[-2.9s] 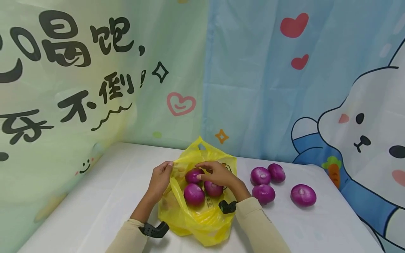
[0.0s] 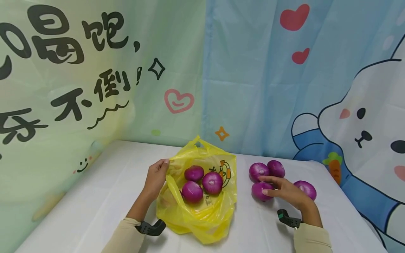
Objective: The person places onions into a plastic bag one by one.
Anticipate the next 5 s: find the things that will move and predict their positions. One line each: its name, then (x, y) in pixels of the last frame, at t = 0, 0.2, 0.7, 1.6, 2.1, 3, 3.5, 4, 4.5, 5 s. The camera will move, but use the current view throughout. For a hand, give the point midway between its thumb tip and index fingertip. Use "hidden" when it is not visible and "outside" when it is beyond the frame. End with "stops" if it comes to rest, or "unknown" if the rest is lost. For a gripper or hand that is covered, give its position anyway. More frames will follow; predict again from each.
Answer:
purple onion: (263, 191) (263, 191) (262, 183) (224, 166) (205, 171) (187, 172) (182, 182) stops
right hand: (264, 184) (263, 185) (265, 176) (230, 161) (210, 165) (191, 167) (194, 168) (204, 166) (231, 160) (255, 155)

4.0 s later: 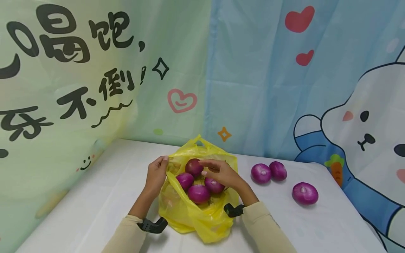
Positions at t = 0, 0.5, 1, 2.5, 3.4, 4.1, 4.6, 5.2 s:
purple onion: (261, 174) (261, 174) (261, 174) (251, 173) (243, 159) (212, 164) (206, 169) (200, 174)
right hand: (207, 166) (233, 160) (257, 156) (254, 168) (248, 156) (218, 161) (212, 166) (212, 169)

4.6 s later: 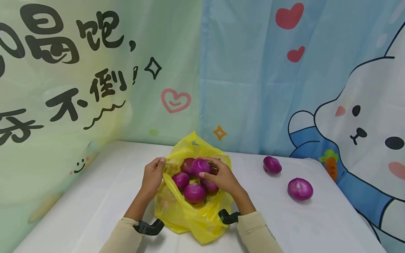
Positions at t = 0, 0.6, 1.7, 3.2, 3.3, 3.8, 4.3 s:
purple onion: (272, 165) (272, 165) (272, 165) (270, 163) (269, 163) (267, 158) (264, 149)
right hand: (206, 164) (206, 168) (239, 154) (269, 159) (268, 160) (267, 154) (262, 146)

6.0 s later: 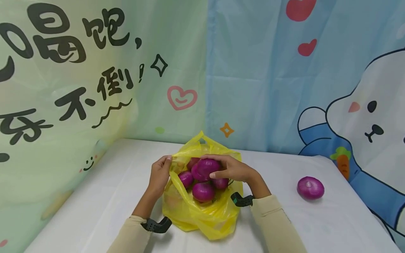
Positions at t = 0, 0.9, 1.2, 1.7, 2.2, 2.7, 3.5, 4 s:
purple onion: (207, 169) (194, 171) stops
right hand: (210, 166) (192, 166) (195, 166) (209, 160) (235, 159) (263, 159) (315, 162) (306, 175)

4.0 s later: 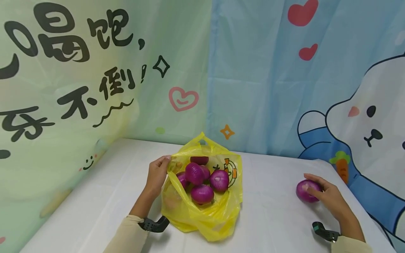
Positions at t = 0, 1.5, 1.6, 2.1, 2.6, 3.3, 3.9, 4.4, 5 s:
purple onion: (309, 191) (305, 191) (305, 191) (303, 187) (290, 175) (263, 158) (229, 151) (204, 163) (206, 164)
right hand: (305, 178) (304, 179) (304, 179) (302, 175) (290, 164) (264, 150) (234, 144) (207, 154) (206, 158)

